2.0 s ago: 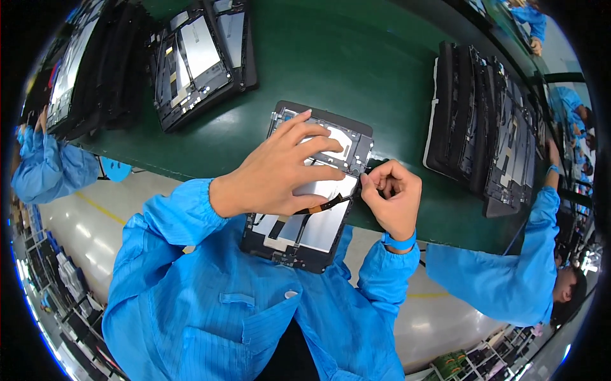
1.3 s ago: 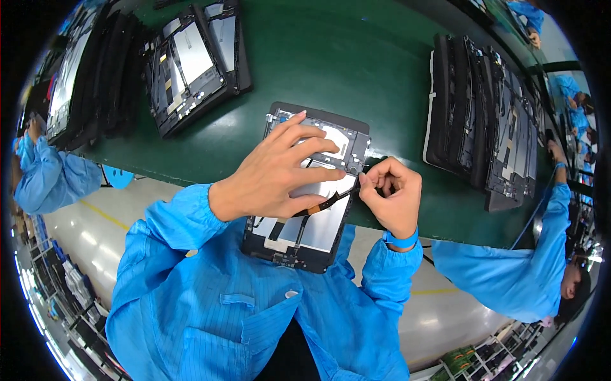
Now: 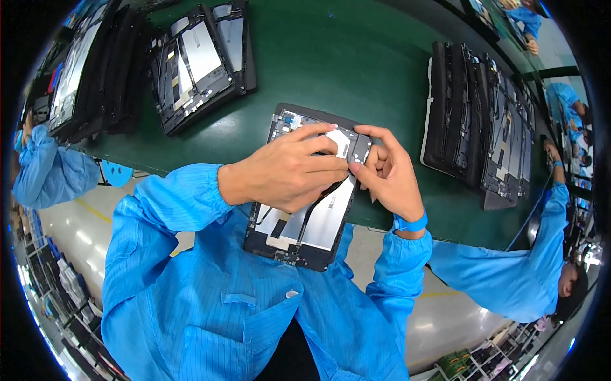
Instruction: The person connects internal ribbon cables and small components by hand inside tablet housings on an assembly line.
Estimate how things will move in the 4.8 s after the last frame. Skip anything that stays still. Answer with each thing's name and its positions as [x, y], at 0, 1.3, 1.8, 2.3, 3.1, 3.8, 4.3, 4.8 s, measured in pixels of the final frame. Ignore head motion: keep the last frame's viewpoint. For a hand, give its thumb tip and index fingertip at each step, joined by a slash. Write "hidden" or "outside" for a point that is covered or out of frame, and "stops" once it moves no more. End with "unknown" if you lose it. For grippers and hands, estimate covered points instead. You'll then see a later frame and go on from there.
left hand: [317, 187]/[342, 174] [325, 181]/[343, 172] [326, 175]/[330, 167] [251, 201]/[260, 193] [246, 206]/[257, 197] [243, 210]/[256, 202] [248, 220]/[260, 212] [245, 222]/[253, 212]
right hand: [351, 163]/[356, 134] [355, 165]/[360, 126] [357, 163]/[364, 128] [289, 188]/[274, 173] [278, 187]/[273, 181] [286, 193]/[271, 186] [285, 201]/[274, 193] [306, 199]/[292, 187]

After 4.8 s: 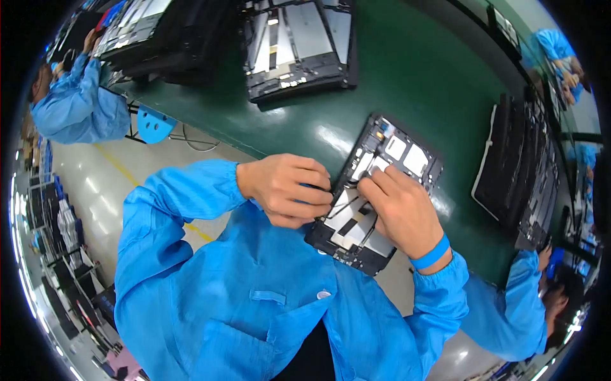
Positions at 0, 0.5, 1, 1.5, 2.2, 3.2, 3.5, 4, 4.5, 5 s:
open tablet housing with ribbon cables: [373, 194] [375, 195] [374, 194] [375, 195] [375, 195] [374, 195] [374, 193] [378, 193] [411, 99] outside
left hand: [310, 214]/[321, 206] [313, 219]/[323, 206] [314, 221]/[322, 203] [325, 204]/[333, 184] [329, 199]/[335, 183] [346, 176]/[353, 163] [355, 161]/[364, 146] [340, 211]/[368, 180] [371, 137]/[406, 120] [428, 30]/[431, 12]
right hand: [373, 206]/[366, 192] [377, 204]/[370, 184] [379, 190]/[374, 175] [378, 182]/[374, 170] [377, 180]/[374, 169] [380, 153]/[382, 149] [387, 149]/[389, 146] [390, 150]/[394, 146] [482, 100]/[490, 94] [482, 66]/[495, 84]

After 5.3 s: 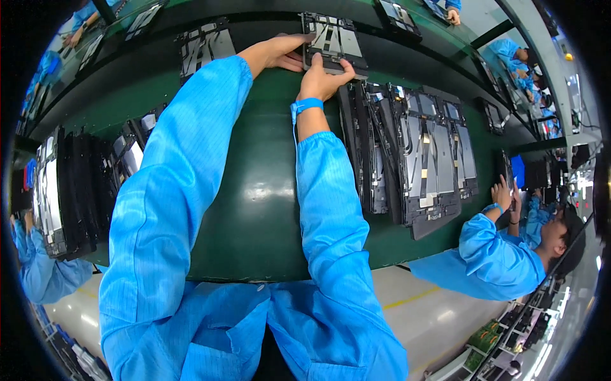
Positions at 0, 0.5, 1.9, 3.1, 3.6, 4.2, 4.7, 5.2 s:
open tablet housing with ribbon cables: [332, 44] [244, 116] [249, 265] [251, 263] [251, 264] [249, 260] [256, 260] [270, 255]
left hand: [310, 39]/[298, 47] [228, 109]/[218, 109] [247, 227]/[239, 217] [247, 226]/[239, 214] [248, 221]/[237, 215] [251, 231]/[249, 222] [264, 229]/[245, 212] [291, 257]/[272, 240]
right hand: [310, 52]/[337, 59] [236, 219]/[227, 203] [270, 192]/[269, 190] [272, 195]/[275, 192] [281, 211]/[284, 206] [283, 215]/[284, 210] [297, 211]/[298, 208] [306, 206]/[312, 203]

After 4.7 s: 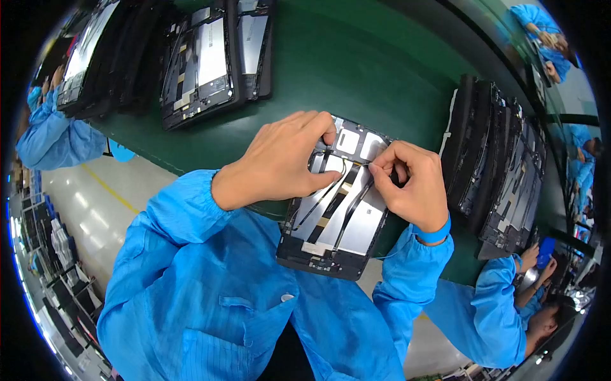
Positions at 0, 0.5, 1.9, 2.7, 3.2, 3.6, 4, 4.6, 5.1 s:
open tablet housing with ribbon cables: [335, 198] [343, 197] [317, 195] [312, 196] stops
left hand: [329, 173]/[322, 143] [342, 218]/[336, 189] [333, 212]/[350, 186] [332, 203]/[352, 181] [331, 195]/[343, 182] [334, 195]/[345, 182] [331, 194]/[343, 183] [335, 184]/[348, 178] [341, 184]/[343, 179]
right hand: [378, 171]/[381, 169] [386, 172]/[394, 172] [364, 185]/[376, 185] [372, 163]/[377, 161] [355, 153]/[356, 143] [365, 158]/[371, 144] [358, 157]/[366, 141] [362, 176]/[373, 147] [361, 170]/[369, 149]

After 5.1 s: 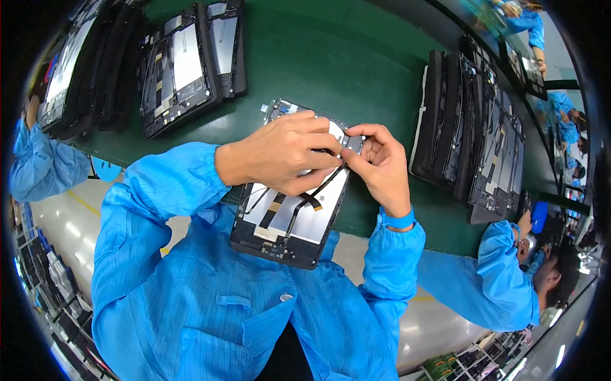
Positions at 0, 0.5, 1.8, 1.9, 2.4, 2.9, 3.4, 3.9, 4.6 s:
left hand: [324, 170]/[325, 164] [326, 167]/[327, 162] [324, 168]/[323, 164] [314, 166]/[318, 162] [235, 209]/[241, 198] [243, 211]/[247, 200] [242, 216]/[244, 202] [247, 215]/[244, 200] [253, 185]/[253, 173]
right hand: [342, 154]/[348, 133] [342, 152]/[347, 134] [344, 167]/[348, 129] [347, 166]/[350, 131] [280, 203]/[276, 188] [288, 188]/[278, 173] [293, 187]/[280, 174] [288, 175]/[282, 167] [287, 163]/[283, 156]

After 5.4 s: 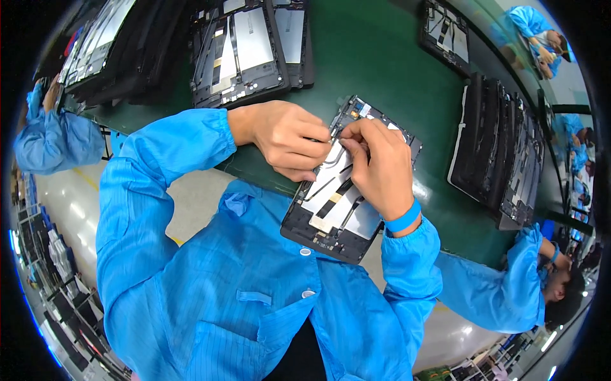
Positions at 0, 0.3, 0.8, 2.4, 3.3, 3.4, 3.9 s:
open tablet housing with ribbon cables: [348, 181] [353, 178] [349, 176] [380, 41] outside outside outside
open tablet housing with ribbon cables: [446, 36] [446, 36] [446, 36] outside outside outside [433, 111]
left hand: [317, 171]/[313, 154] [326, 158]/[323, 141] [324, 154]/[337, 128] [332, 88]/[357, 55] [361, 24]/[365, 11] [355, 16]/[360, 5] [381, 31]/[380, 25]
right hand: [349, 142]/[350, 139] [353, 130]/[353, 123] [360, 128]/[362, 109] [433, 36]/[433, 17] outside outside [387, 167]/[402, 162]

